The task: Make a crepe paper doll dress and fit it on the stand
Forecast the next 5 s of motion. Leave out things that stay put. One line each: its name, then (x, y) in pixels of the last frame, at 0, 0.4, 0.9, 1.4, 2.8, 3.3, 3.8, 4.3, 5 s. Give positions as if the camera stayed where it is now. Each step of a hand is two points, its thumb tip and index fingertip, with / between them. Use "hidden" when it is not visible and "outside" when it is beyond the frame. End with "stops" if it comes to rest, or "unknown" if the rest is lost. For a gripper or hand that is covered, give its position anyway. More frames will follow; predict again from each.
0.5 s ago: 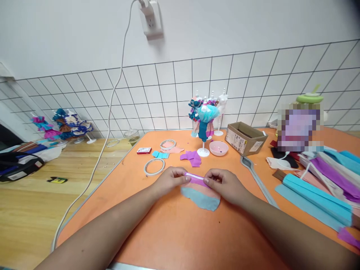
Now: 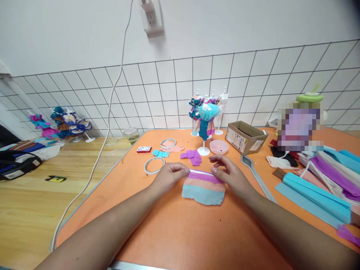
purple, pink and blue striped crepe paper: (203, 188) (205, 194) (204, 198) (205, 203) (208, 201) (206, 201) (209, 206) (210, 207) (212, 197)
left hand: (191, 172)/(190, 178) (202, 178)/(203, 188) (201, 183)/(205, 186) (201, 184)/(205, 190) (201, 183)/(205, 189) (198, 183)/(201, 190) (200, 185)/(203, 193) (201, 186)/(205, 190) (202, 182)/(207, 184)
right hand: (212, 170)/(211, 166) (206, 180)/(202, 180) (207, 182)/(204, 184) (208, 185)/(206, 188) (207, 182)/(204, 185) (208, 182)/(204, 179) (207, 184)/(204, 186) (208, 185)/(206, 188) (207, 177)/(206, 179)

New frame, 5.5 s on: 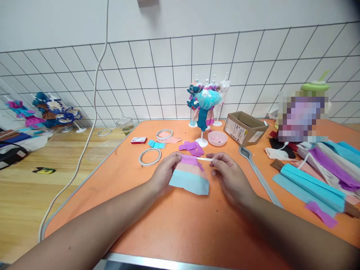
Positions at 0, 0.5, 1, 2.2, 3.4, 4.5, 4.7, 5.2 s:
purple, pink and blue striped crepe paper: (190, 175) (180, 161) (184, 177) (178, 205) (190, 168) (192, 188) (190, 187) (192, 193)
white tape backing strip: (202, 159) (211, 152) hidden hidden hidden hidden hidden hidden
left hand: (183, 159)/(182, 162) (171, 151)/(174, 151) (181, 162)/(182, 166) (188, 179)/(185, 184) (188, 169)/(184, 172) (196, 173)/(196, 175) (195, 172)/(194, 175) (198, 174)/(196, 177)
right hand: (213, 161)/(214, 163) (227, 153)/(229, 153) (230, 136)/(234, 135) (192, 176)/(191, 184) (202, 169)/(201, 170) (197, 179)/(196, 182) (197, 179)/(196, 179) (199, 178)/(198, 170)

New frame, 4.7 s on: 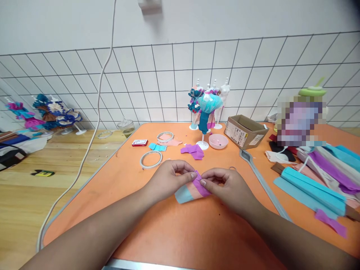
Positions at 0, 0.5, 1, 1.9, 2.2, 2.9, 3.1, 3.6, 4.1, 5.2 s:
purple, pink and blue striped crepe paper: (193, 190) (196, 196) (195, 196) (202, 173) (201, 175) (199, 184) (199, 186) (202, 186) (195, 199) (188, 196)
left hand: (198, 175)/(196, 178) (201, 177)/(199, 180) (201, 176)/(200, 179) (189, 165)/(189, 153) (193, 169)/(190, 149) (200, 176)/(196, 173) (199, 175)/(196, 175) (196, 176)/(193, 181) (201, 182)/(199, 174) (196, 175)/(193, 177)
right hand: (200, 182)/(199, 183) (203, 181)/(201, 173) (201, 179)/(201, 176) (215, 164)/(215, 165) (211, 166)/(212, 169) (207, 171)/(208, 174) (209, 170)/(209, 172) (212, 167)/(212, 170) (201, 179)/(205, 182) (200, 184)/(201, 175)

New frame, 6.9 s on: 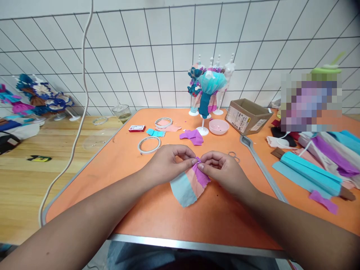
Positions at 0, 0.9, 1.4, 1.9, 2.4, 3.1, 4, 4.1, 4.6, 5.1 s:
purple, pink and blue striped crepe paper: (190, 184) (192, 176) (191, 177) (189, 180) (189, 177) (192, 175) (188, 174) (192, 177) (196, 177) (193, 178)
left hand: (197, 161)/(197, 164) (199, 166)/(197, 164) (199, 166)/(194, 165) (199, 160)/(197, 159) (195, 159)/(194, 162) (195, 153)/(194, 157) (196, 151)/(193, 155) (199, 154)/(196, 159) (193, 154)/(199, 155) (197, 159)/(195, 160)
right hand: (198, 165)/(200, 164) (200, 164)/(203, 163) (200, 162)/(203, 163) (199, 163)/(201, 164) (198, 165)/(199, 161) (199, 164)/(207, 161) (220, 144)/(209, 148) (211, 150)/(204, 157) (200, 162)/(200, 163) (199, 164)/(198, 165)

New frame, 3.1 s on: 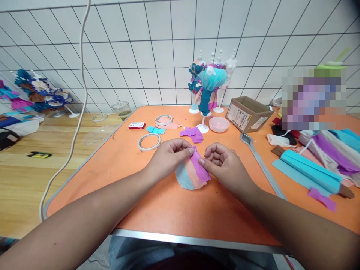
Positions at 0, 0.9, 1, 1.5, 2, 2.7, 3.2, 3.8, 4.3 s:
purple, pink and blue striped crepe paper: (192, 172) (188, 170) (192, 174) (195, 174) (192, 175) (197, 167) (198, 172) (197, 180) (194, 172)
left hand: (195, 150)/(193, 154) (195, 148)/(193, 152) (199, 151)/(196, 156) (193, 151)/(198, 152) (197, 156)/(195, 158) (198, 152)/(198, 154) (200, 153)/(199, 153) (202, 154)/(198, 157) (198, 151)/(196, 154)
right hand: (198, 161)/(206, 158) (220, 141)/(209, 145) (211, 147)/(203, 154) (200, 159)/(199, 160) (199, 161)/(197, 162) (200, 158)/(202, 159) (201, 156)/(201, 156) stops

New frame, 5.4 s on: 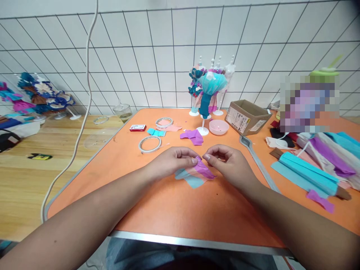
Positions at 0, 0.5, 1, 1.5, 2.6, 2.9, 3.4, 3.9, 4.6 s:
purple, pink and blue striped crepe paper: (195, 173) (197, 173) (191, 168) (190, 171) (188, 175) (187, 175) (186, 177) (189, 177) (191, 178)
left hand: (200, 162)/(200, 162) (199, 161)/(196, 155) (194, 161)/(189, 164) (190, 160)/(187, 161) (188, 161)/(188, 162) (188, 162)/(188, 162) (184, 163)/(187, 168) (188, 163)/(187, 165) (193, 163)/(192, 161)
right hand: (205, 157)/(206, 159) (204, 159)/(204, 162) (209, 150)/(202, 151) (206, 154)/(201, 154) (203, 163)/(201, 164) (203, 162)/(201, 163) (208, 164)/(199, 166) (203, 161)/(200, 163) (202, 164)/(200, 163)

